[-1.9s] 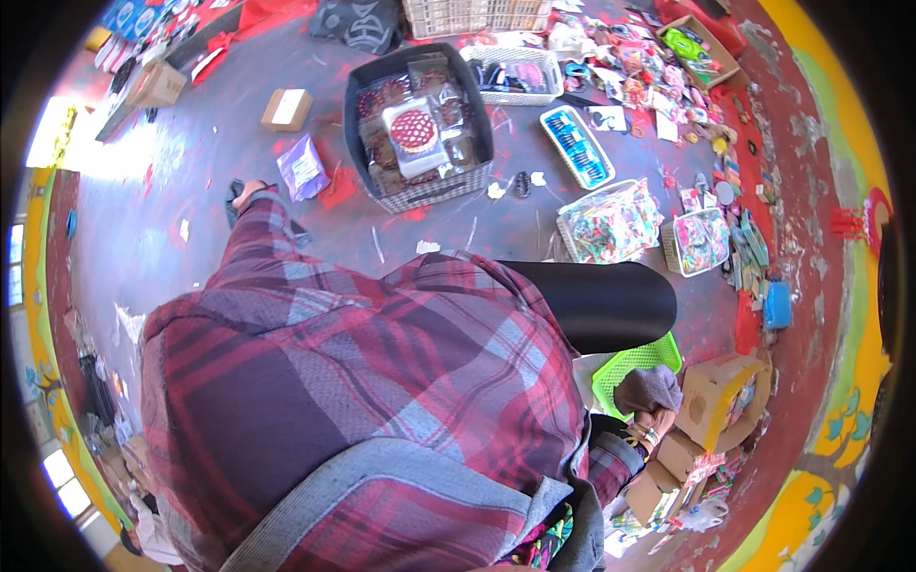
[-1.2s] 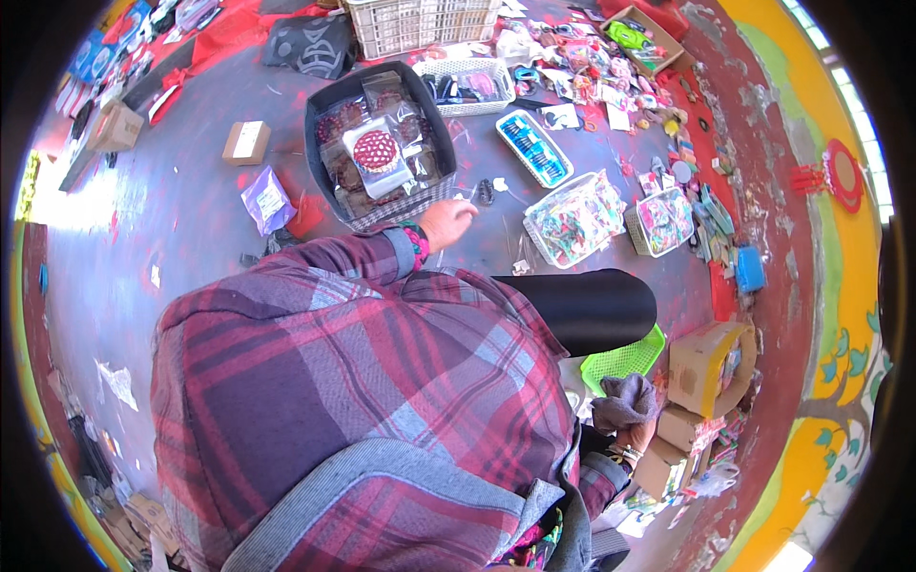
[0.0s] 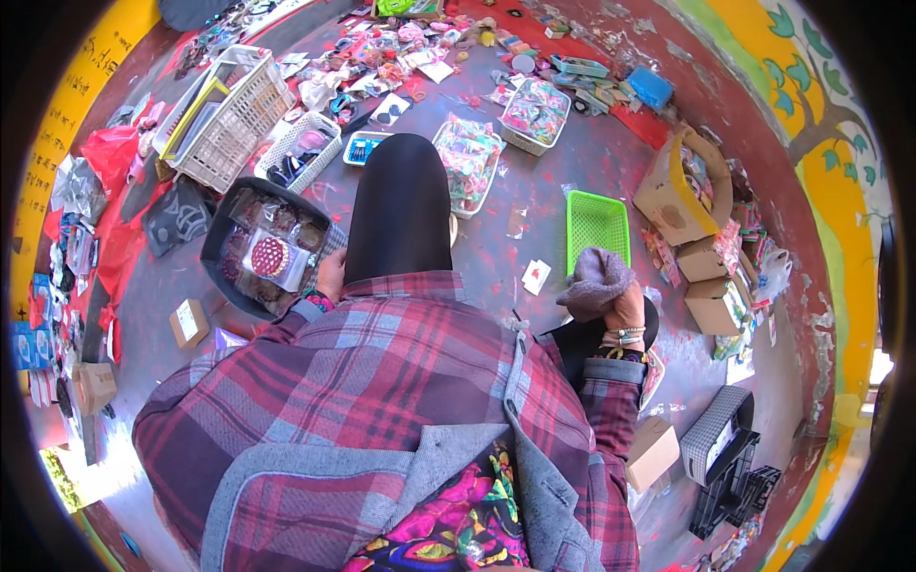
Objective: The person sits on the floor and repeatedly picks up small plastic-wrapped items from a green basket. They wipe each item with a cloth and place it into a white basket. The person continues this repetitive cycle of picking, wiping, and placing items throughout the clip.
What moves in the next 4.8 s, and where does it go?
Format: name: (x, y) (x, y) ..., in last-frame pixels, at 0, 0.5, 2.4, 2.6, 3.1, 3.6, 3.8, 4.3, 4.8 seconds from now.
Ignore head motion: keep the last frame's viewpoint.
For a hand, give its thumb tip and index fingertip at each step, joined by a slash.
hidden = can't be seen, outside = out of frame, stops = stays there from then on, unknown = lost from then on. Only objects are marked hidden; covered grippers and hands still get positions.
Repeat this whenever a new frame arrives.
mauve cleaning cloth: (595, 282) (596, 282) (659, 372) (644, 371) (565, 299) (535, 253) (508, 148) (508, 157) (497, 149)
white basket of colorful hair ties: hidden hidden hidden hidden (632, 368) (632, 368) (632, 368) (620, 372) (670, 373)
left hand: (351, 255)/(355, 250) (349, 257)/(354, 251) (368, 246)/(377, 241) (389, 240)/(396, 237) (416, 186)/(422, 168) (526, 216)/(545, 214) (496, 129)/(505, 122) (500, 142)/(505, 128) (492, 135)/(499, 119)
right hand: (614, 261)/(603, 252) (612, 260)/(602, 251) (677, 370)/(681, 357) (660, 362)/(658, 349) (576, 286)/(569, 277) (600, 321)/(582, 303) (627, 368)/(620, 362) (587, 374)/(587, 372) (654, 386)/(652, 384)

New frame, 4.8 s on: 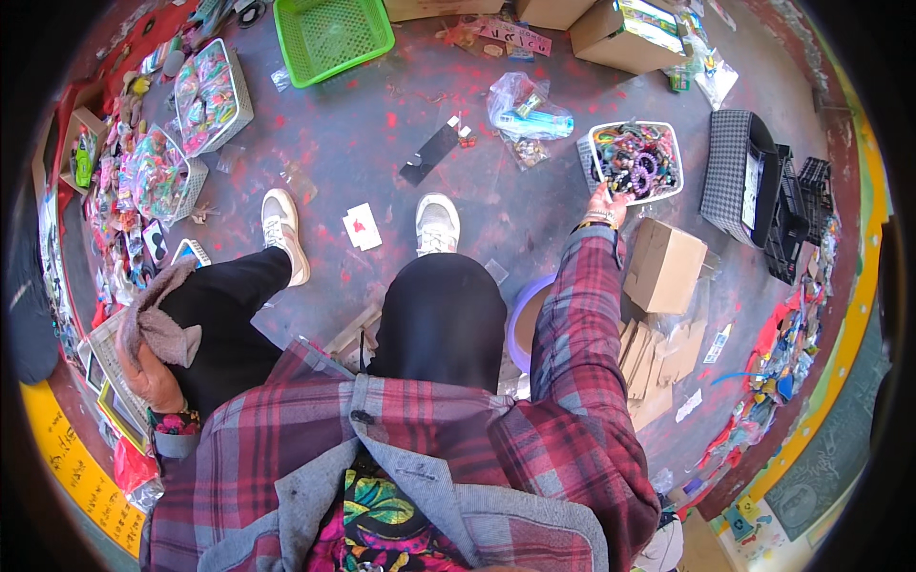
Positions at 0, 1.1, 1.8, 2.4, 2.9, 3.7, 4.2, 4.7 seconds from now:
mauve cleaning cloth: (155, 326) (155, 340) (158, 345) (159, 344) (158, 343) (164, 331) stops
clear packet of yellow trinkets with dark header: (525, 147) (504, 152) (443, 120) (499, 111) (500, 116) (134, 108) hidden hidden
clear plastic bag with blue packaging: (527, 110) (527, 110) (527, 110) (527, 110) (527, 110) (527, 110) (533, 111) (461, 177)
left hand: (138, 341)/(126, 320) (139, 358)/(129, 341) (142, 364)/(130, 346) (144, 366)/(131, 348) (143, 364)/(131, 347) (146, 355)/(135, 334) stops
right hand: (621, 194)/(618, 189) (500, 168)/(500, 154) (449, 133)/(428, 130) (505, 170)/(470, 172) (490, 164)/(466, 183) (164, 141)/(165, 137) (481, 107)/(501, 104) (483, 221)/(484, 216)

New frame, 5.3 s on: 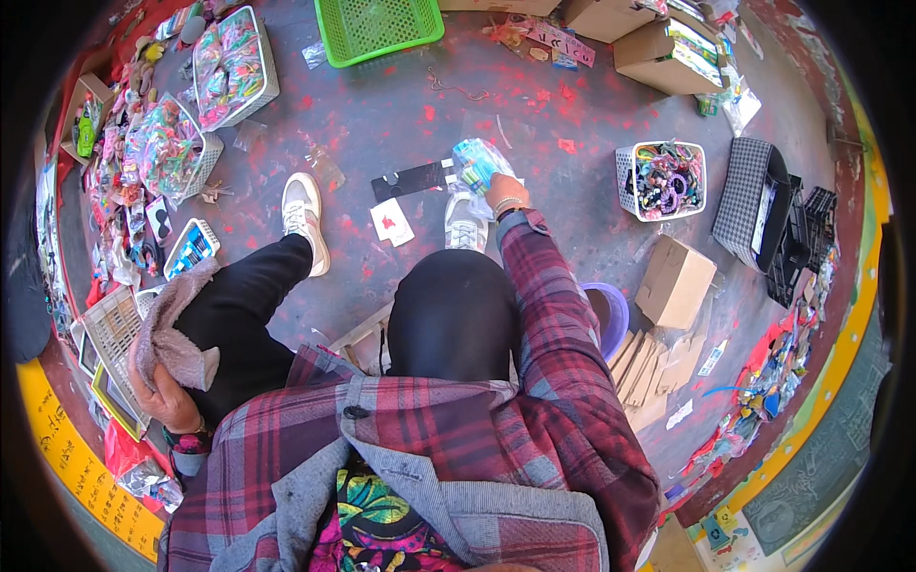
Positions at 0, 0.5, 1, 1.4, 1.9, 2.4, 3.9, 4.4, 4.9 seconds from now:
mauve cleaning cloth: (172, 332) (173, 339) (171, 343) (176, 347) (174, 347) (172, 341) (212, 312) (199, 311) (194, 315)
clear plastic bag with blue packaging: (479, 169) (476, 170) (478, 181) (467, 171) (473, 188) (482, 192) (801, 342) hidden hidden
small green and white wrapped item: hidden hidden hidden hidden hidden hidden hidden (565, 346) (541, 342)
left hand: (153, 363)/(138, 339) (153, 363)/(141, 341) (153, 369)/(140, 346) (155, 371)/(141, 350) (156, 372)/(142, 351) (155, 366)/(142, 346) (187, 325)/(173, 300) (179, 324)/(162, 300) (169, 329)/(154, 308)
right hand: (491, 187)/(496, 182) (499, 183)/(509, 167) (513, 178)/(518, 162) (496, 194)/(492, 163) (488, 208)/(489, 194) (500, 194)/(503, 186) (778, 358)/(774, 352) (576, 334)/(568, 336) (545, 345)/(540, 331)

